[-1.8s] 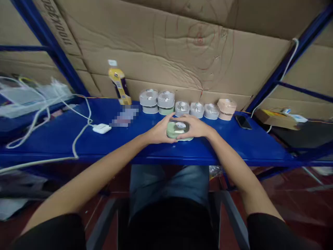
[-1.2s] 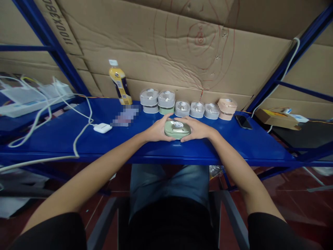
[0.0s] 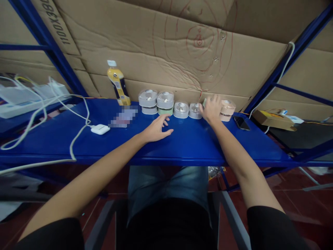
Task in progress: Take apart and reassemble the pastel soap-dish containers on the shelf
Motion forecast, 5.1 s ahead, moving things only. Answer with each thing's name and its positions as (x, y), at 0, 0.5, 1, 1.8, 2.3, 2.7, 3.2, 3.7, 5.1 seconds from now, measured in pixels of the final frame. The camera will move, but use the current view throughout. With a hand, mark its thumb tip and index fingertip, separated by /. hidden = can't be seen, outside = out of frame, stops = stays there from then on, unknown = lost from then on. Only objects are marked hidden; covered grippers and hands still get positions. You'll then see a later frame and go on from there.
gray soap dish with clear lid: (181, 110) (180, 114) (176, 127) (171, 119) (177, 127) (177, 129) (183, 125) (180, 110) (181, 109)
gray soap dish with clear lid: (165, 99) (165, 99) (165, 99) (165, 99) (165, 99) (165, 99) (165, 99) (165, 99) (177, 128)
left hand: (172, 131)/(172, 117) (172, 130)/(171, 117) (174, 139)/(169, 112) (167, 123)/(166, 121) (174, 139)/(173, 115) (175, 142)/(174, 116) (169, 129)/(168, 115) (168, 127)/(168, 119) (174, 138)/(174, 116)
right hand: (197, 103)/(204, 98) (172, 124)/(177, 114) (176, 133)/(174, 113) (188, 117)/(189, 107) (184, 134)/(177, 116) (179, 138)/(171, 121) (184, 138)/(181, 118) (185, 114)/(187, 110) (187, 140)/(176, 120)

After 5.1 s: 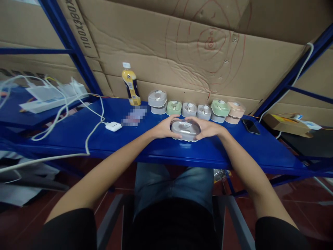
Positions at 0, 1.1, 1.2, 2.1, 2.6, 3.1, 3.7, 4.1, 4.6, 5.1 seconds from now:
gray soap dish with clear lid: (185, 128) (176, 118) (176, 118) (183, 127) (183, 128) (184, 125) (203, 104) (204, 105) stops
green soap dish with clear lid: (174, 108) (174, 108) (174, 108) (174, 108) (174, 108) (174, 108) (174, 108) (174, 108) (173, 110) (181, 120)
left hand: (181, 138)/(182, 116) (173, 123)/(172, 119) (173, 124)/(171, 120) (182, 140)/(180, 114) (179, 137)/(181, 118) (177, 133)/(176, 113) (176, 126)/(174, 113) (176, 127)/(174, 117) (171, 117)/(168, 112) (177, 128)/(173, 107)
right hand: (194, 140)/(183, 121) (199, 113)/(200, 109) (198, 114)/(200, 109) (180, 137)/(175, 119) (185, 140)/(179, 119) (185, 136)/(183, 116) (195, 101)/(207, 99) (188, 101)/(199, 95) (170, 122)/(172, 112) (172, 126)/(179, 116)

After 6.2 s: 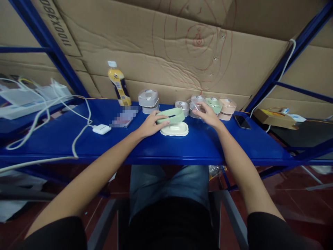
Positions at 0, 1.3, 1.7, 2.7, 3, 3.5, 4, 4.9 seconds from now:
green soap dish with clear lid: (171, 117) (175, 127) hidden hidden (167, 107) stops
gray soap dish with clear lid: (148, 98) (148, 98) (148, 98) (169, 105) (176, 125) (174, 127) (173, 118) (176, 126)
left hand: (168, 123)/(169, 119) (175, 139)/(172, 114) (162, 124)/(160, 110) (167, 113)/(159, 96) (173, 135)/(174, 116) (172, 135)/(175, 120) (170, 123)/(171, 120) (176, 137)/(173, 112)
right hand: (191, 111)/(193, 104) (173, 136)/(168, 118) unknown

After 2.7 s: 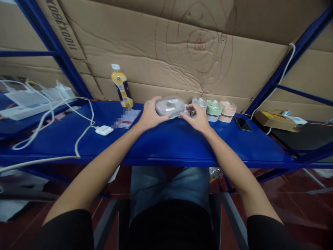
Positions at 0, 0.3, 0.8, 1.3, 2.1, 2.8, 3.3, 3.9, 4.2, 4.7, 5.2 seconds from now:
gray soap dish with clear lid: (170, 107) (176, 127) (175, 129) (174, 120) (176, 128) (174, 120) (182, 102) stops
gray soap dish with clear lid: (150, 111) (150, 111) (150, 111) (150, 111) (150, 111) (150, 111) (150, 111) (152, 110) (155, 108) (153, 94) (176, 128)
left hand: (168, 116)/(160, 98) (174, 137)/(175, 118) (173, 137)/(176, 122) (171, 125)/(172, 122) (176, 139)/(173, 114) (175, 128)/(169, 112) (186, 104)/(175, 94) (165, 101)/(156, 95) (158, 110)/(146, 103) (156, 100)/(144, 92) (174, 138)/(177, 115)
right hand: (178, 116)/(182, 109) (175, 139)/(173, 118) (181, 123)/(183, 111) (185, 113)/(191, 107) (177, 137)/(172, 120) (184, 116)/(183, 110) (206, 96)/(197, 103) (203, 98)/(195, 106) (202, 98)/(196, 108) (199, 101)/(194, 109) (177, 140)/(174, 116)

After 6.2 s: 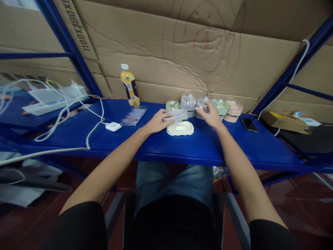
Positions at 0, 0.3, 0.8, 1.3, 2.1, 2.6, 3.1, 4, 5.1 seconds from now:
green soap dish with clear lid: (220, 107) (220, 107) (220, 107) (220, 107) (220, 107) (220, 106) (206, 105) stops
gray soap dish with clear lid: (189, 113) (189, 113) (189, 113) (189, 113) (189, 113) (188, 113) (174, 111) stops
gray soap dish with clear lid: (203, 103) (203, 103) (203, 103) (203, 103) (203, 103) (204, 104) (190, 103) stops
green soap dish with clear lid: (173, 106) (173, 106) (173, 106) (173, 106) (173, 106) (176, 112) (161, 111) stops
gray soap dish with clear lid: (188, 101) (188, 101) (188, 101) (188, 101) (188, 101) (188, 102) (174, 100) stops
gray soap dish with clear lid: (176, 116) (176, 119) (182, 125) (181, 124) (171, 98) (173, 100) (159, 98) stops
gray soap dish with clear lid: (203, 115) (203, 115) (203, 115) (203, 115) (203, 115) (202, 115) (189, 113) stops
gray soap dish with clear lid: (217, 117) (217, 117) (217, 117) (217, 117) (217, 117) (217, 117) (204, 116) stops
pink soap dish with clear lid: (235, 108) (235, 108) (235, 108) (235, 108) (230, 106) (234, 107) (221, 106) (210, 98) (183, 127)
pink soap dish with clear lid: (232, 118) (232, 118) (232, 118) (232, 118) (232, 118) (231, 117) (218, 116) (219, 113) (219, 113)
left hand: (175, 122)/(175, 119) (174, 123)/(174, 119) (180, 136)/(179, 110) (181, 135)/(180, 113) (176, 102)/(161, 94) (172, 98)/(167, 97) (161, 100)/(152, 98) (181, 115)/(176, 101) (182, 134)/(185, 126)
right hand: (194, 110)/(200, 103) (191, 115)/(197, 108) (183, 134)/(180, 115) (180, 135)/(176, 117) (238, 97)/(239, 98) unknown

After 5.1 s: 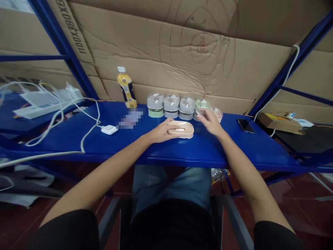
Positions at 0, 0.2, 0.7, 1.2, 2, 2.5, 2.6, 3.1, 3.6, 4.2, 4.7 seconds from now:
pink soap dish with clear lid: (181, 129) (180, 128) (174, 114) (182, 126) (180, 129) (179, 127) (180, 127) (180, 128) (179, 128) (189, 124) (232, 111)
left hand: (180, 136)/(183, 128) (179, 135)/(182, 129) (171, 119)/(171, 118) (181, 136)/(177, 117) (180, 141)/(179, 119) (180, 139)/(177, 118) (179, 140)/(177, 116) (180, 140)/(176, 118) (178, 140)/(178, 120) (176, 135)/(175, 116) (176, 131)/(175, 120)
right hand: (195, 116)/(195, 112) (195, 116)/(195, 112) (196, 114)/(196, 112) (181, 133)/(181, 119) (177, 139)/(175, 121) (180, 139)/(180, 120) (179, 139)/(179, 120) (180, 137)/(178, 120) (181, 141)/(178, 120) (192, 132)/(191, 116) (226, 111)/(239, 111)

